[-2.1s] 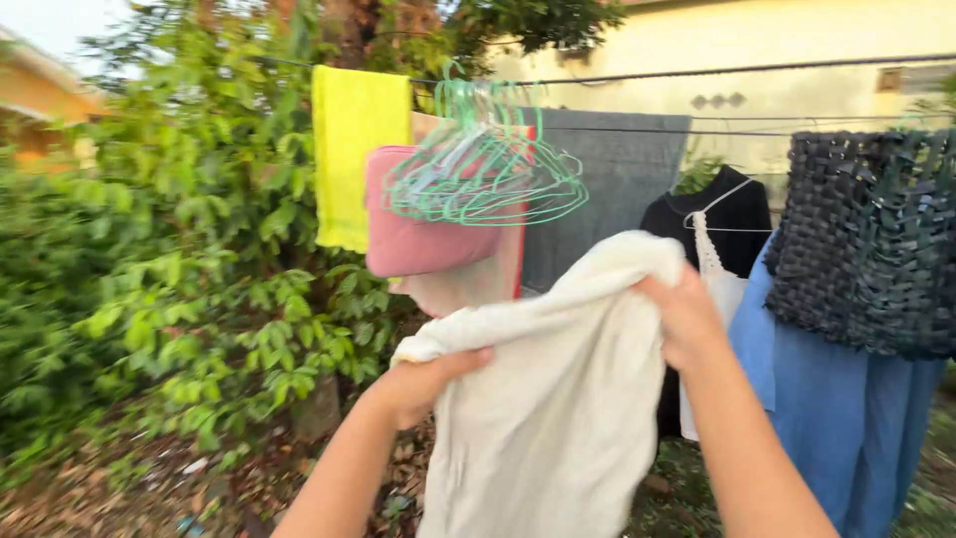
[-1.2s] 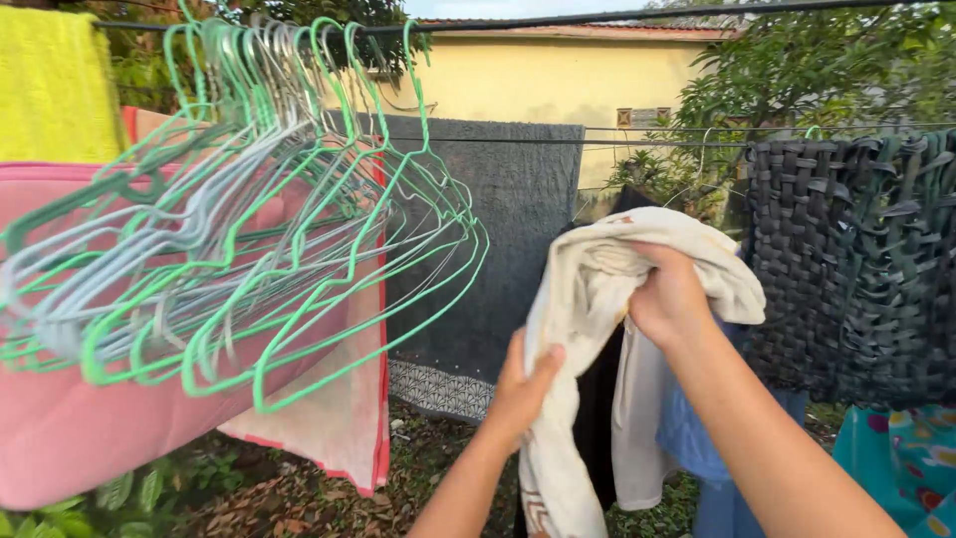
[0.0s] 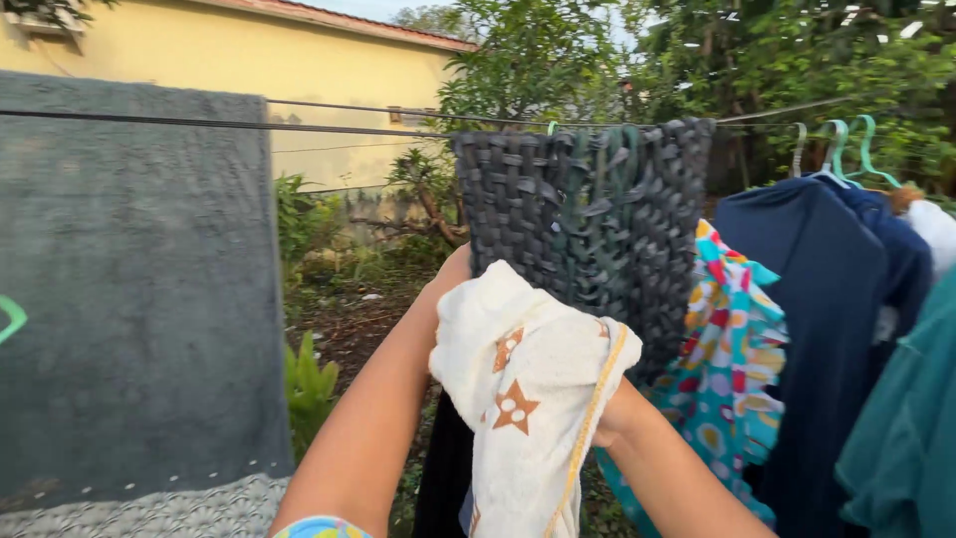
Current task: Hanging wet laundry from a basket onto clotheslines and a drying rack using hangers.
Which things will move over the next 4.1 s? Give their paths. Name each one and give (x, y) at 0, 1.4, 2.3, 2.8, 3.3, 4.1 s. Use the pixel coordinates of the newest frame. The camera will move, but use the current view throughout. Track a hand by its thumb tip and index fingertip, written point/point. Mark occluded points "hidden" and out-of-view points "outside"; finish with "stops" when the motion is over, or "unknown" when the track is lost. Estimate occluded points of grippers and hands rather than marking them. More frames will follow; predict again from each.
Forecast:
cream towel: (530, 381) (417, 288) (445, 282) (418, 330) stops
dark woven mat: (583, 232) (583, 232) (625, 280) (615, 296) (544, 282) (580, 368)
black shirt on hanger: (445, 463) hidden (608, 472) stops
left hand: (512, 272)/(509, 263) (396, 184)/(387, 176) (378, 165)/(381, 134) (484, 219)/(458, 195) (408, 239)/(401, 231) (152, 252)/(51, 240)
right hand: (551, 354)/(522, 346) (458, 168)/(476, 159) (733, 212)/(729, 200) (658, 223)/(646, 212) unknown

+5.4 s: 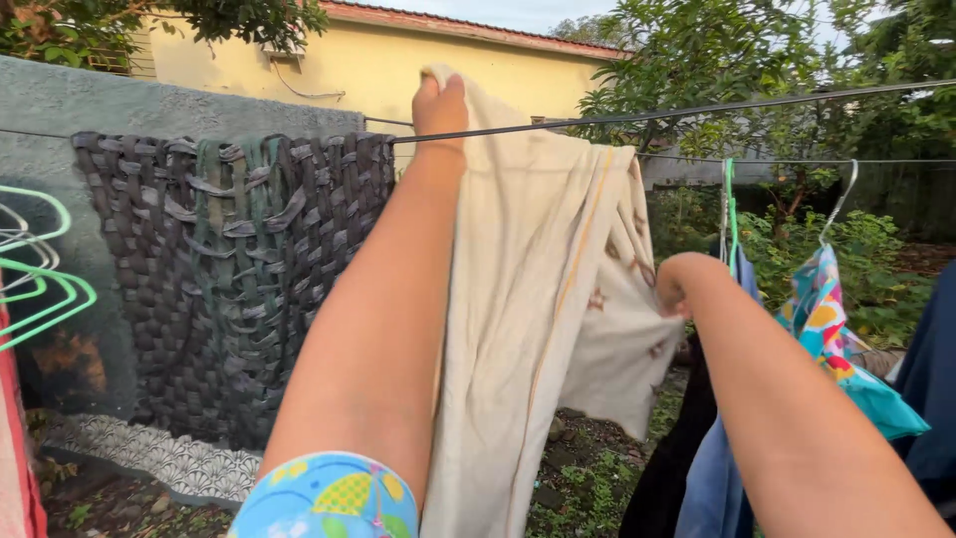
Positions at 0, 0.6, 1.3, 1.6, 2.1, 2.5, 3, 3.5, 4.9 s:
cream towel: (530, 299) (519, 306) (569, 296) (635, 290) (558, 288) (527, 364) (451, 533) (451, 533) hidden
black shirt on hanger: (669, 448) (723, 383) (767, 367) stops
left hand: (457, 77)/(462, 80) (434, 160)/(407, 137) (444, 132)/(435, 147) (457, 89)/(455, 108) (390, 189)/(371, 203) (411, 315)/(377, 319) outside outside unknown
right hand: (670, 304)/(678, 306) (727, 221)/(725, 224) (687, 89)/(689, 101) (778, 132)/(823, 142) (741, 172)/(745, 185) (656, 366)/(670, 349) outside outside unknown

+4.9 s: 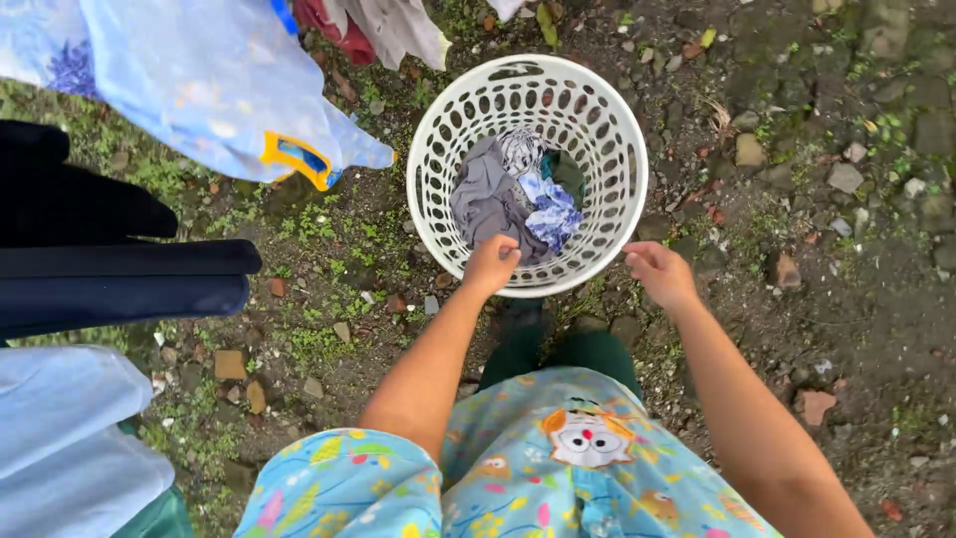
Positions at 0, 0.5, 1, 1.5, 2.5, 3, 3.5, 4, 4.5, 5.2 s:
purple and white floral garment: (550, 212) (550, 212) (563, 199) (540, 205) (485, 185) (556, 201) (415, 179) (398, 252) (486, 263) (504, 187)
left hand: (521, 253)/(516, 244) (530, 229)/(522, 224) (555, 212)/(546, 207) (527, 191)/(557, 188) (98, 397)/(103, 359) (405, 274)/(459, 231) (108, 277)/(207, 216) (176, 265)/(333, 227) (402, 386)/(354, 317) outside
right hand: (629, 256)/(623, 249) (586, 217)/(586, 215) (583, 217)/(574, 210) (632, 220)/(597, 196) outside/(683, 27) (632, 87)/(600, 129) outside/(716, 9) (556, 159)/(513, 137) (471, 226)/(479, 201) (495, 164)/(473, 163)

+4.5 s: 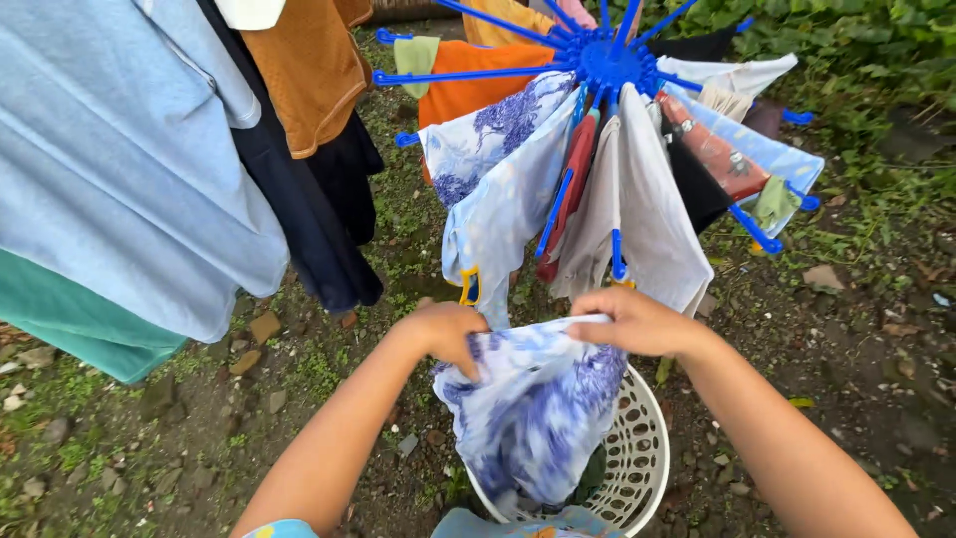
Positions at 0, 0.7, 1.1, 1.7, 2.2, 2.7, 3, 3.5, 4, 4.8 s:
purple and white floral garment: (530, 403) (578, 365) (609, 383) (637, 238) (657, 244) (398, 96) stops
blue rotary drying rack: (606, 63) (632, 50) (647, 60) (594, 30) (602, 59) (549, 191) stops
olive green ribbed pants: (592, 475) (592, 475) (592, 475) (592, 475) (592, 475) (592, 475) (592, 475) (590, 526) (578, 481) (443, 380)
left hand: (478, 384)/(483, 346) (600, 246)/(576, 244) (648, 224)/(641, 213) (552, 194)/(536, 196) (578, 228)/(560, 229) (573, 252)/(530, 204) (521, 351)/(496, 321) (503, 412)/(500, 395) (520, 436)/(517, 411) (375, 296)/(377, 277)
right hand: (569, 339)/(574, 340) (591, 329)/(583, 327) (598, 346)/(600, 347) (641, 194)/(637, 207) (615, 111)/(628, 100) (705, 212)/(706, 215) (627, 356)/(621, 350) (574, 468)/(582, 462) (539, 448)/(539, 446) (424, 398)/(423, 343)

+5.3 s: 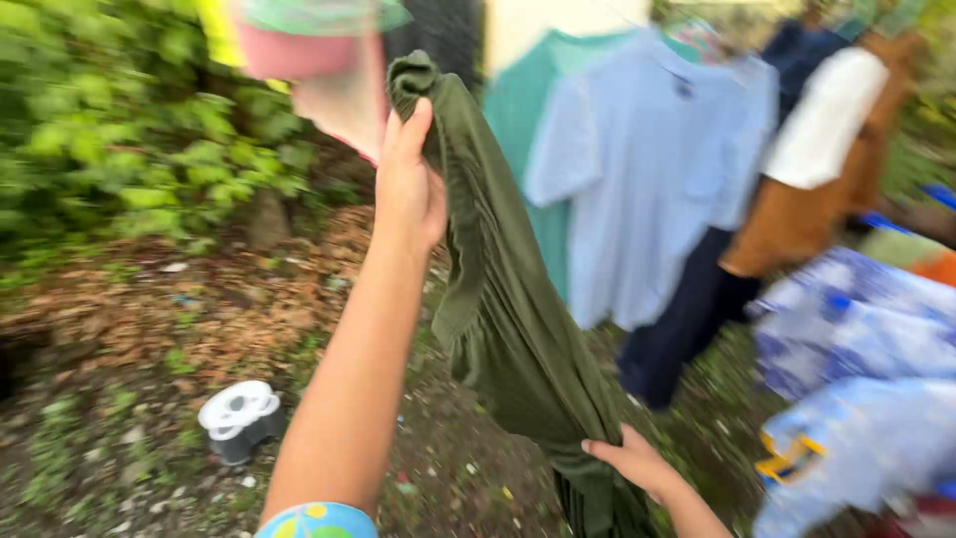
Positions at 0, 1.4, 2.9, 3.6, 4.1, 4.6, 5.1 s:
olive green ribbed pants: (515, 314) (397, 160) (421, 150) (511, 211) (503, 216) (468, 247) (520, 323)
mint green wire hanger: hidden hidden (574, 148) (626, 132) (618, 116) (616, 226) (767, 210)
teal shirt on hanger: (520, 120) (520, 120) (520, 120) (520, 120) (699, 191) (505, 59) (493, 103)
light blue T-shirt on hanger: (650, 164) (650, 164) (650, 164) (650, 164) (819, 171) (554, 81) (440, 208)
left hand: (420, 107)/(425, 83) outside outside (516, 98)/(521, 102) (508, 81)/(519, 81) (514, 145)/(530, 141) (613, 152)/(623, 146)
right hand: (586, 445)/(594, 426) (474, 2)/outside (532, 60)/(538, 49) (572, 22)/(593, 3) (765, 77)/(793, 50) outside (680, 250)/(693, 265)

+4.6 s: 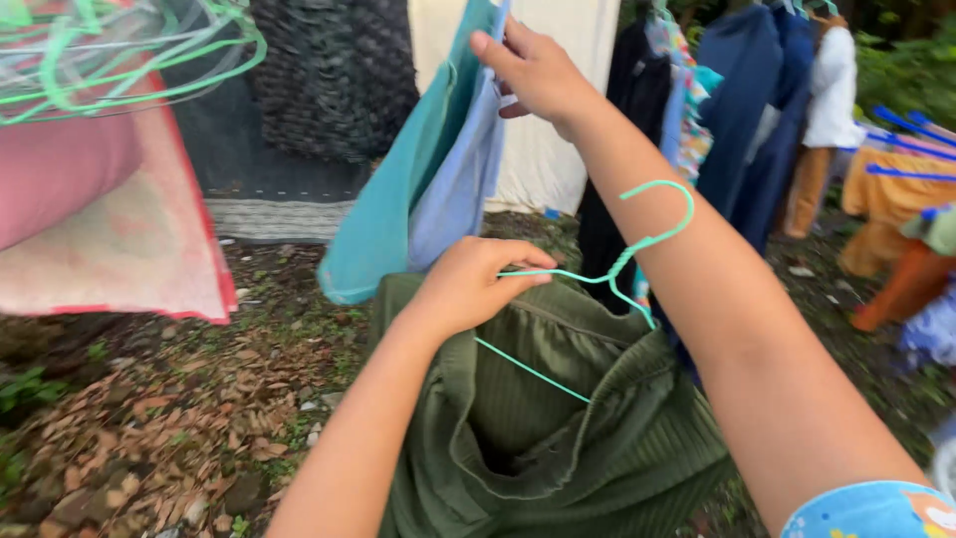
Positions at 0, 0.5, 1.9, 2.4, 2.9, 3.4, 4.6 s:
olive green ribbed pants: (538, 418) (656, 447) (625, 185) (565, 333) stops
mint green wire hanger: (605, 284) (673, 206) (636, 35) hidden hidden hidden hidden
teal shirt on hanger: (403, 179) (393, 233) (393, 233) (393, 233) hidden hidden hidden
light blue T-shirt on hanger: (463, 179) (404, 369) stops
black and white patterned garment: hidden (902, 521) (902, 521) (902, 521) (902, 521) outside outside
left hand: (543, 279)/(546, 263) (614, 228)/(606, 216) (612, 198)/(600, 190) (657, 259)/(615, 234) outside/(819, 522) outside (786, 367)/(776, 316)
right hand: (480, 53)/(479, 43) (747, 284)/(736, 286) (633, 72)/(639, 75) (655, 222)/(655, 183) outside outside outside

